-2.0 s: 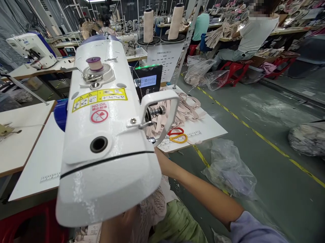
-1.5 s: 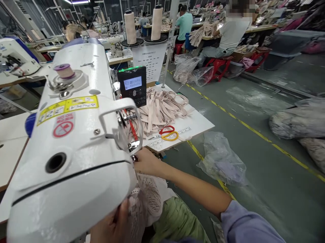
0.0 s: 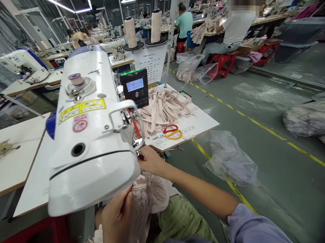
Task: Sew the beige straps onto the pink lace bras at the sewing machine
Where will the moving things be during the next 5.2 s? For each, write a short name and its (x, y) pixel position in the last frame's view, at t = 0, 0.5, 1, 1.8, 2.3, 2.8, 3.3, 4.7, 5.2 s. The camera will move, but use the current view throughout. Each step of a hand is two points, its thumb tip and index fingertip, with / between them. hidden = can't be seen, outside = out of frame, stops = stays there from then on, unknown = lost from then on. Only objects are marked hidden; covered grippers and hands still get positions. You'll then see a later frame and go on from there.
pink lace bra: (150, 199) (154, 195) (150, 194) (145, 194) (146, 194) (191, 224) (155, 198) hidden hidden
beige strap: hidden hidden hidden hidden hidden (157, 191) (178, 171) hidden hidden
left hand: (130, 194)/(131, 187) (128, 190)/(130, 183) (125, 192)/(126, 185) (122, 186)/(125, 193) (126, 184)/(126, 184) (171, 217)/(177, 212) (128, 208)/(124, 209) unknown
right hand: (135, 160)/(134, 160) (135, 157)/(134, 159) (133, 158)/(129, 157) (133, 157)/(131, 156) (134, 156)/(132, 154) (151, 170)/(154, 168) (200, 139)/(199, 145) unknown

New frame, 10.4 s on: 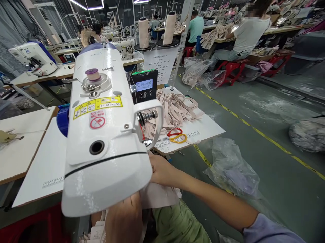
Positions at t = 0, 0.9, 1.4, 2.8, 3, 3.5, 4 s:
pink lace bra: (156, 196) (151, 197) outside (151, 228) (159, 212) (147, 226) (140, 240)
red and yellow scissors: (174, 136) (174, 136) (174, 136) (174, 136) (176, 135) (184, 187) (152, 226)
left hand: (128, 199)/(136, 187) (127, 200)/(126, 194) (125, 220)/(131, 229) (135, 207)/(135, 215) (135, 208)/(134, 218) (129, 208)/(137, 208) (131, 212)/(137, 217)
right hand: (144, 172)/(133, 168) (144, 175)/(136, 163) outside/(138, 239) (145, 205)/(140, 202) (175, 145)/(165, 140) (187, 185)/(179, 173) (159, 228)/(150, 210)

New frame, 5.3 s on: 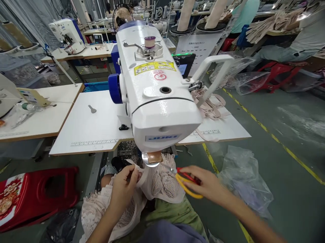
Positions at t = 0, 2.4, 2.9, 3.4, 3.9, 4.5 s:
pink lace bra: (151, 186) (165, 166) (162, 163) (165, 162) (163, 162) (167, 179)
red and yellow scissors: (185, 180) (189, 126) stops
left hand: (136, 171)/(138, 169) (150, 162)/(149, 156) (148, 163)/(148, 157) (153, 164)/(155, 158) (152, 165)/(153, 159) (152, 175)/(151, 166)
right hand: (184, 179)/(178, 171) (155, 138)/(157, 140) (155, 137)/(154, 137) (158, 136)/(157, 135) (160, 137)/(160, 136) (172, 156)/(169, 160)

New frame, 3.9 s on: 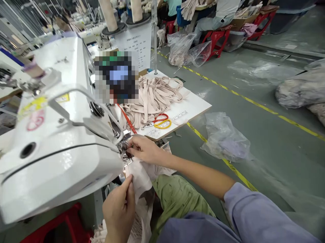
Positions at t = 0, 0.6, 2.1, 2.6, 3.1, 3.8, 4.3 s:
pink lace bra: (141, 177) (148, 196) (161, 193) hidden hidden (162, 238) (161, 229)
beige strap: hidden hidden hidden (145, 107) (152, 104) (158, 175) (155, 180)
left hand: (130, 186)/(131, 178) (132, 199)/(131, 187) (164, 198)/(160, 191) unknown
right hand: (130, 151)/(130, 150) (143, 170)/(144, 173) (167, 194)/(170, 192) (142, 107)/(146, 107) (150, 100)/(148, 108) (151, 163)/(154, 167) (155, 177)/(154, 182)

